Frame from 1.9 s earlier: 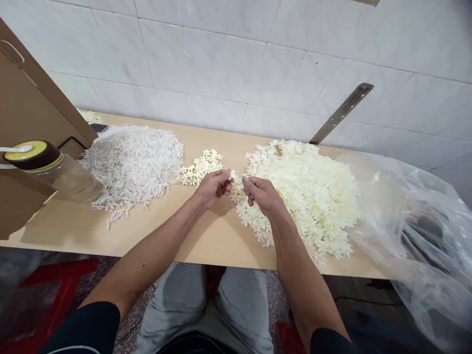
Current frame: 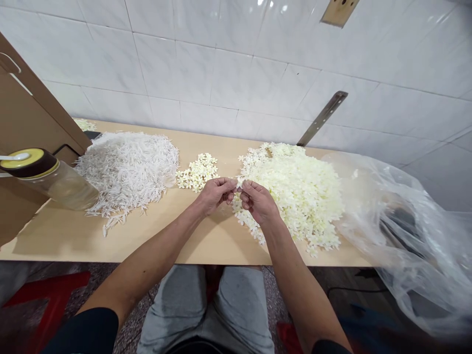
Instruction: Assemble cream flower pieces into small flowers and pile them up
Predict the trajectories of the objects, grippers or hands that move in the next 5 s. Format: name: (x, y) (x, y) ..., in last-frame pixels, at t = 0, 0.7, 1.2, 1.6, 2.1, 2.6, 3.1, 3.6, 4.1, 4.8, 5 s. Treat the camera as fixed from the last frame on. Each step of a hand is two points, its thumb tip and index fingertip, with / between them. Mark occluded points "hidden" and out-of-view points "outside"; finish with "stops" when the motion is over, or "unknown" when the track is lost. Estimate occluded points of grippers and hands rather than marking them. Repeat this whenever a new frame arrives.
cream flower piece: (240, 183) (242, 184) (376, 201) (363, 187) (350, 172) (350, 172) hidden hidden hidden hidden hidden
left hand: (239, 181)/(235, 189) (242, 184)/(237, 191) (280, 194)/(275, 198) (275, 183)/(277, 180) (238, 217)/(239, 221) (226, 204)/(227, 205) (225, 201)/(227, 202) (220, 184)/(209, 166) (220, 179)/(209, 161) (214, 177)/(205, 162) (211, 183)/(205, 169)
right hand: (243, 181)/(244, 189) (249, 179)/(247, 183) (380, 188)/(363, 176) (337, 228)/(339, 223) (265, 190)/(263, 185) (240, 159)/(237, 161) (215, 158)/(217, 165) (232, 159)/(228, 160) (228, 166)/(225, 168) (219, 174)/(218, 171) (220, 169)/(218, 169)

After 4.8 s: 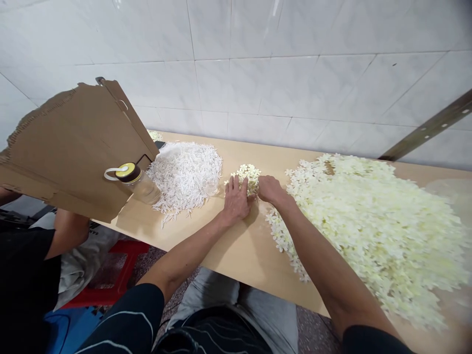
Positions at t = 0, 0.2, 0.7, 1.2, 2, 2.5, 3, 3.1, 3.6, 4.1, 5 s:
small cream flower: hidden hidden (242, 213) (242, 212) (243, 206) (249, 212) (248, 210) (249, 212) (250, 216) (251, 214) (263, 229)
left hand: (253, 195)/(246, 178) (249, 202)/(245, 186) (235, 212)/(238, 212) (242, 215)/(241, 216) (247, 211)/(239, 206) (243, 206)/(243, 207) (245, 207)/(244, 215) (245, 208)/(243, 216) (250, 215)/(243, 221) (250, 212)/(247, 220) (261, 224)/(256, 234)
right hand: (259, 191)/(259, 187) (261, 187)/(259, 186) (249, 212)/(251, 211) (249, 212)/(248, 215) (251, 207)/(247, 203) (243, 213)/(240, 203) (249, 216)/(245, 204) (249, 217)/(245, 205) (254, 220)/(249, 218) (255, 218)/(249, 204) (264, 235)/(259, 219)

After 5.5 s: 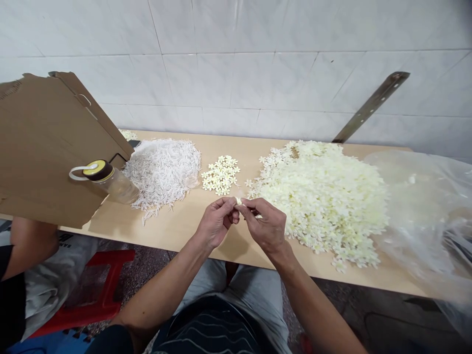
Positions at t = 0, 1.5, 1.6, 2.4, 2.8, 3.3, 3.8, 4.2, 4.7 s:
small cream flower: (238, 202) (231, 204) (232, 205) (233, 212) (226, 212) (225, 208) (232, 211) (238, 206) (239, 207)
left hand: (236, 198)/(236, 206) (232, 200)/(229, 211) (233, 200)/(230, 212) (235, 211)/(236, 217) (230, 212)/(228, 223) (225, 205)/(229, 213) (229, 204)/(232, 213) (236, 200)/(234, 214) (237, 204)/(237, 216)
right hand: (241, 206)/(241, 204) (233, 208)/(228, 203) (233, 207)/(229, 208) (235, 212)/(239, 218) (231, 220)/(224, 210) (229, 213)/(224, 204) (235, 214)/(233, 202) (234, 209)/(233, 200) (234, 209)/(232, 202)

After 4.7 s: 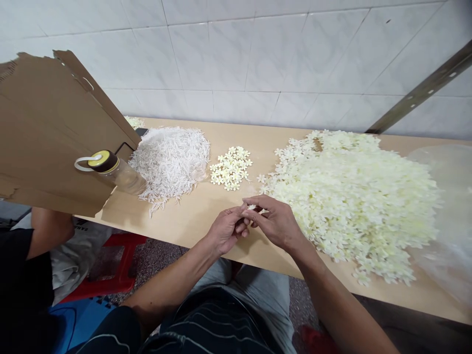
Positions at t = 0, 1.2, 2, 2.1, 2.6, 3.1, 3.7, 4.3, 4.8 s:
small cream flower: (251, 207) (249, 214) (244, 212) (246, 215) (247, 220) (234, 220) (226, 207) (228, 206) (230, 202)
left hand: (248, 205)/(248, 217) (249, 209)/(252, 220) (243, 209)/(244, 220) (244, 210)/(246, 222) (250, 217)/(244, 230) (234, 216)/(233, 227) (226, 208)/(227, 208) (225, 201)/(225, 207) (228, 201)/(229, 201)
right hand: (245, 210)/(243, 202) (252, 217)/(246, 209) (246, 218)/(239, 205) (246, 217)/(239, 207) (249, 226)/(240, 220) (237, 227)/(227, 209) (226, 208)/(226, 209) (227, 204)/(231, 211) (227, 205)/(232, 209)

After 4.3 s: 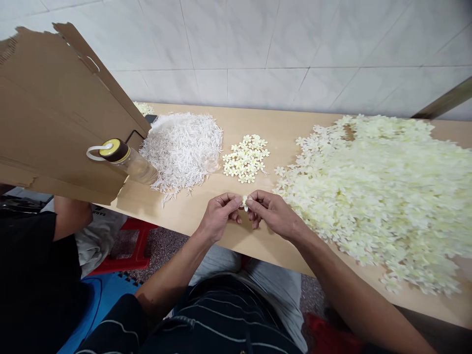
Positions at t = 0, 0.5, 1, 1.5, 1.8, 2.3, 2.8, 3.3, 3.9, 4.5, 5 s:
small cream flower: (245, 203) (247, 198) (245, 197) (247, 199) (247, 196) (246, 196) (253, 178) (266, 176) (265, 178) (266, 176) (263, 170)
left hand: (242, 197)/(241, 203) (245, 197)/(246, 197) (242, 192)/(240, 199) (245, 196)/(245, 193) (249, 203)/(251, 190) (244, 198)/(244, 201) (257, 184)/(258, 173) (266, 176)/(263, 175) (265, 177)/(261, 179) (263, 178)/(258, 180) (263, 167)/(256, 177)
right hand: (245, 200)/(248, 207) (244, 201)/(249, 205) (245, 199)/(245, 205) (248, 198)/(250, 206) (250, 198)/(246, 205) (252, 195)/(251, 203) (257, 174)/(256, 182) (272, 170)/(271, 176) (267, 171)/(268, 177) (264, 175)/(263, 172) (263, 173)/(265, 168)

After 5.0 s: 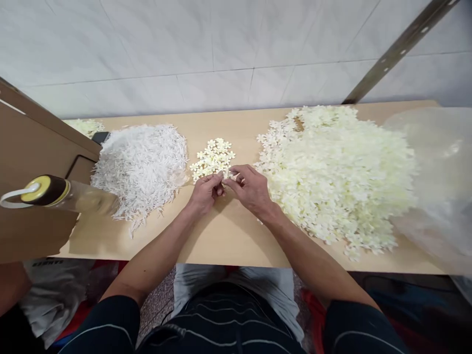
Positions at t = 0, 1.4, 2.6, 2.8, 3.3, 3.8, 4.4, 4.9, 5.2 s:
right hand: (228, 178)/(229, 173) (229, 176)/(227, 176) (233, 174)/(232, 180) (232, 174)/(231, 177) (230, 175)/(229, 175) (232, 171)/(231, 176) (244, 162)/(246, 172) (242, 170)/(243, 169) (230, 176)/(230, 178)

